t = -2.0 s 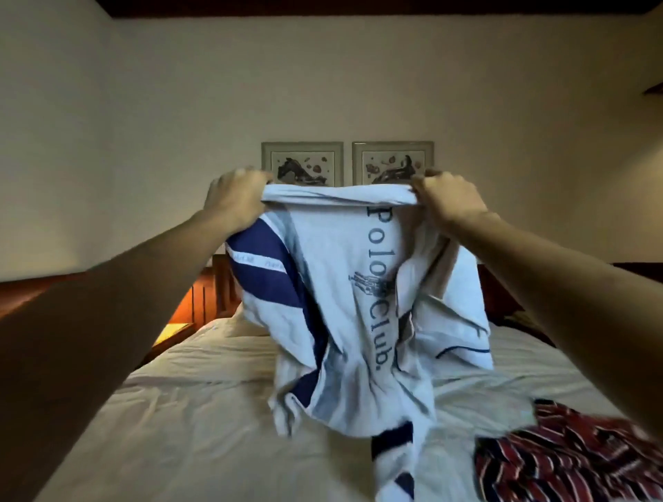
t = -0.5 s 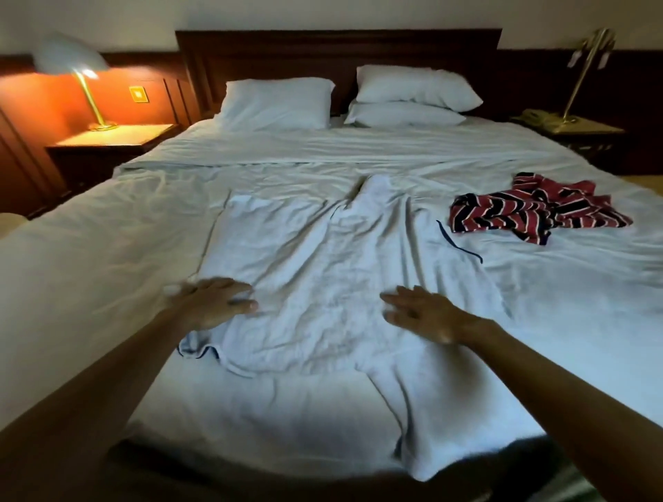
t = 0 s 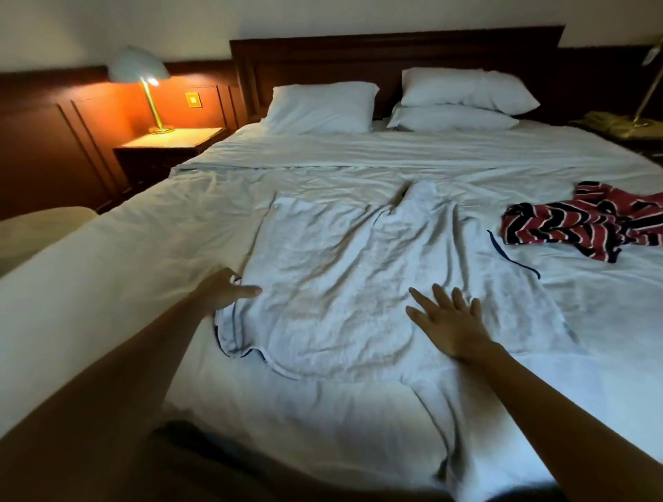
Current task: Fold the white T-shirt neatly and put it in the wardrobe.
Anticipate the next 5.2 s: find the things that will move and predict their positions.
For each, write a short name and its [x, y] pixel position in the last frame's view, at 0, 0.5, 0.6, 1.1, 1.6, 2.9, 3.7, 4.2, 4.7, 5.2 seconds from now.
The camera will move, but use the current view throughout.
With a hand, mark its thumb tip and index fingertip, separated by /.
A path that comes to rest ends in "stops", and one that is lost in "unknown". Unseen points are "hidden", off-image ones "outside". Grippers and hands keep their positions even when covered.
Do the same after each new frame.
white T-shirt with navy stripes: [368, 290] [352, 290] [355, 289] [350, 277] [345, 279] [342, 266] [339, 283] [349, 282] [350, 285] [356, 285]
left hand: [273, 291]/[240, 288] [182, 299]/[182, 278] [222, 283]/[217, 265] [273, 255]/[259, 240] [255, 232]/[237, 225] [275, 226]/[266, 215] [217, 272]/[204, 246] [208, 305]/[205, 278] [226, 290]/[230, 272] [359, 302]/[350, 280]
right hand: [412, 311]/[415, 285] [400, 307]/[406, 288] [386, 305]/[388, 283] [354, 266]/[360, 248] [348, 245]/[356, 229] [345, 235]/[355, 219] [340, 279]/[347, 262] [367, 299]/[371, 283] [417, 305]/[420, 287] [512, 285]/[511, 273]

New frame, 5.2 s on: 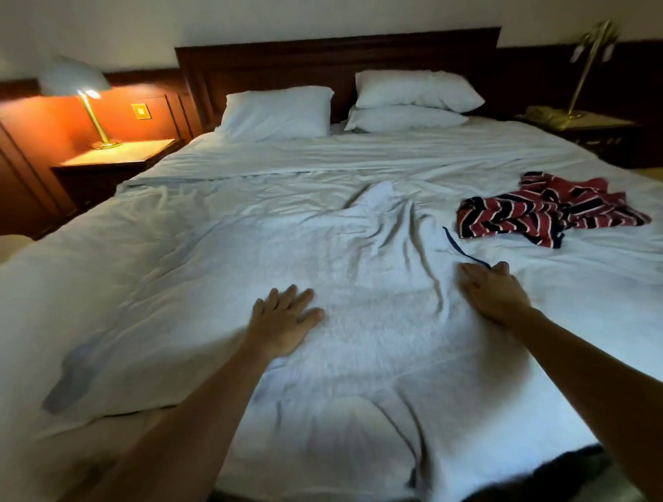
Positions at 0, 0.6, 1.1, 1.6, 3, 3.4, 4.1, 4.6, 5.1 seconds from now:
white T-shirt with navy stripes: [316, 295] [333, 293] [338, 294] [325, 291] [317, 295] [332, 296] [335, 286] [328, 279] [331, 272]
left hand: [319, 313]/[310, 290] [327, 297]/[309, 278] [323, 288]/[311, 270] [320, 294]/[312, 277] [317, 310]/[302, 289] [328, 297]/[315, 275] [331, 251]/[320, 234] [326, 230]/[319, 215] [326, 226]/[320, 212]
right hand: [467, 280]/[467, 267] [485, 272]/[492, 264] [475, 259]/[469, 253] [414, 330]/[418, 325] [471, 314]/[495, 302] [430, 291]/[435, 270] [408, 234]/[425, 229] [373, 195]/[375, 191] [363, 191]/[373, 191]

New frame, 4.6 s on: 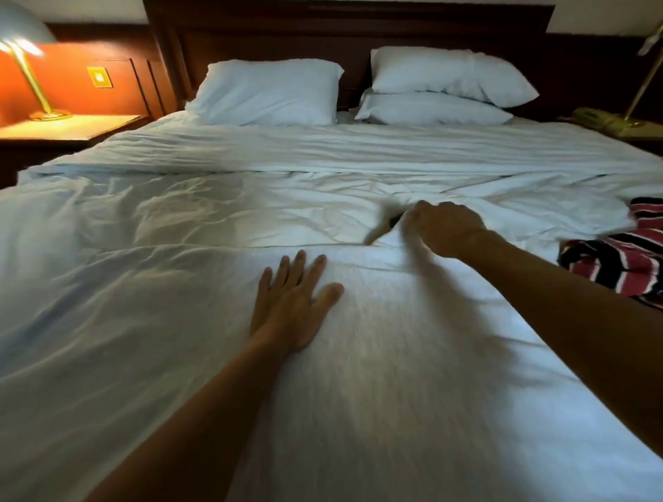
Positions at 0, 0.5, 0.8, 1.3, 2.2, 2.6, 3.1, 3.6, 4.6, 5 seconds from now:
white T-shirt with navy stripes: [331, 373] [337, 358] [335, 360] [335, 359] [332, 347] [331, 343] [336, 341] [332, 343] [319, 352] [297, 378]
left hand: [334, 286]/[321, 253] [335, 280]/[323, 247] [334, 280]/[324, 248] [334, 275]/[323, 245] [336, 265]/[327, 236] [336, 267]/[327, 236] [336, 266]/[328, 236] [336, 266]/[327, 236] [274, 291]/[279, 256] [160, 306]/[166, 270]
right hand: [417, 225]/[418, 215] [398, 215]/[414, 215] [418, 247]/[418, 240] [380, 209]/[399, 197] [409, 215]/[420, 212] [378, 214]/[391, 191] [448, 223]/[437, 210] [361, 230]/[371, 211] [377, 287]/[384, 258] [386, 317]/[405, 282]

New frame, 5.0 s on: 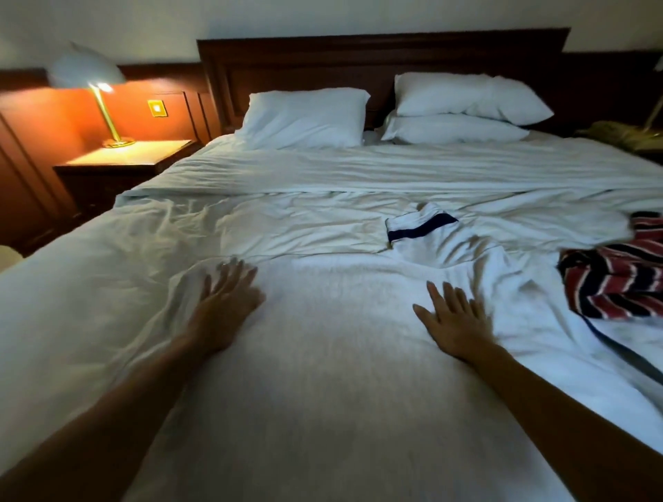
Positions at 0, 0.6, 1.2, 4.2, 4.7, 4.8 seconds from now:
white T-shirt with navy stripes: [352, 352] [377, 420] [394, 501] [369, 391] [367, 401] [367, 400]
left hand: [257, 297]/[254, 272] [282, 464]/[271, 400] outside [78, 450]/[71, 411] [56, 455]/[62, 446] [94, 429]/[90, 409]
right hand: [418, 308]/[432, 283] [560, 452]/[557, 399] outside outside/[650, 460] outside outside/[661, 434]

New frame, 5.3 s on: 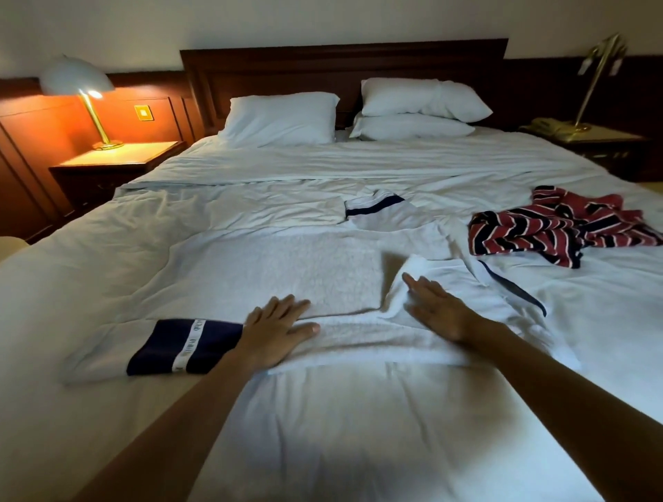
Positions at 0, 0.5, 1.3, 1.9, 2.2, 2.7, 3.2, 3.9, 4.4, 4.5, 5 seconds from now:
white T-shirt with navy stripes: [316, 290] [324, 291] [311, 287] [312, 288] [307, 288] [315, 290] [335, 289] [334, 285] [333, 289] [334, 289] [336, 283]
left hand: [315, 327]/[308, 301] [304, 322]/[290, 320] [210, 319]/[177, 315] [163, 329]/[142, 327] [112, 316]/[100, 304] [275, 314]/[265, 296] [379, 322]/[358, 291] [402, 302]/[376, 272] [390, 261]/[377, 270] [394, 268]/[379, 269] [372, 302]/[389, 296]
right hand: [403, 305]/[402, 277] [389, 309]/[378, 287] [426, 275]/[419, 267] [405, 288]/[407, 271] [415, 304]/[415, 283] [463, 315]/[471, 293] [530, 331]/[560, 349] [472, 314]/[458, 286] [446, 280]/[458, 264] [447, 280]/[455, 265] [503, 317]/[471, 276]

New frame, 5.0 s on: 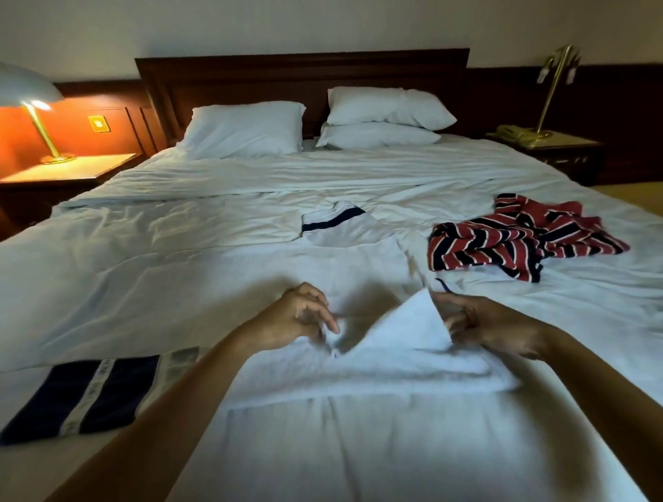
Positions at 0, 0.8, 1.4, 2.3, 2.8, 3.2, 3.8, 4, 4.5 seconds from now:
left hand: [314, 335]/[332, 328] [336, 348]/[335, 322] [334, 362]/[334, 324] [328, 364]/[321, 313] [330, 367]/[323, 320] [349, 347]/[351, 316] [202, 324]/[193, 301] [196, 297]/[178, 277] [198, 264]/[203, 244]
right hand: [455, 348]/[419, 302] [446, 347]/[427, 344] [438, 378]/[424, 350] [434, 326]/[425, 305] [421, 364]/[425, 321] [382, 340]/[382, 313] [325, 312]/[322, 293] [296, 285]/[302, 266] [293, 248]/[305, 237]

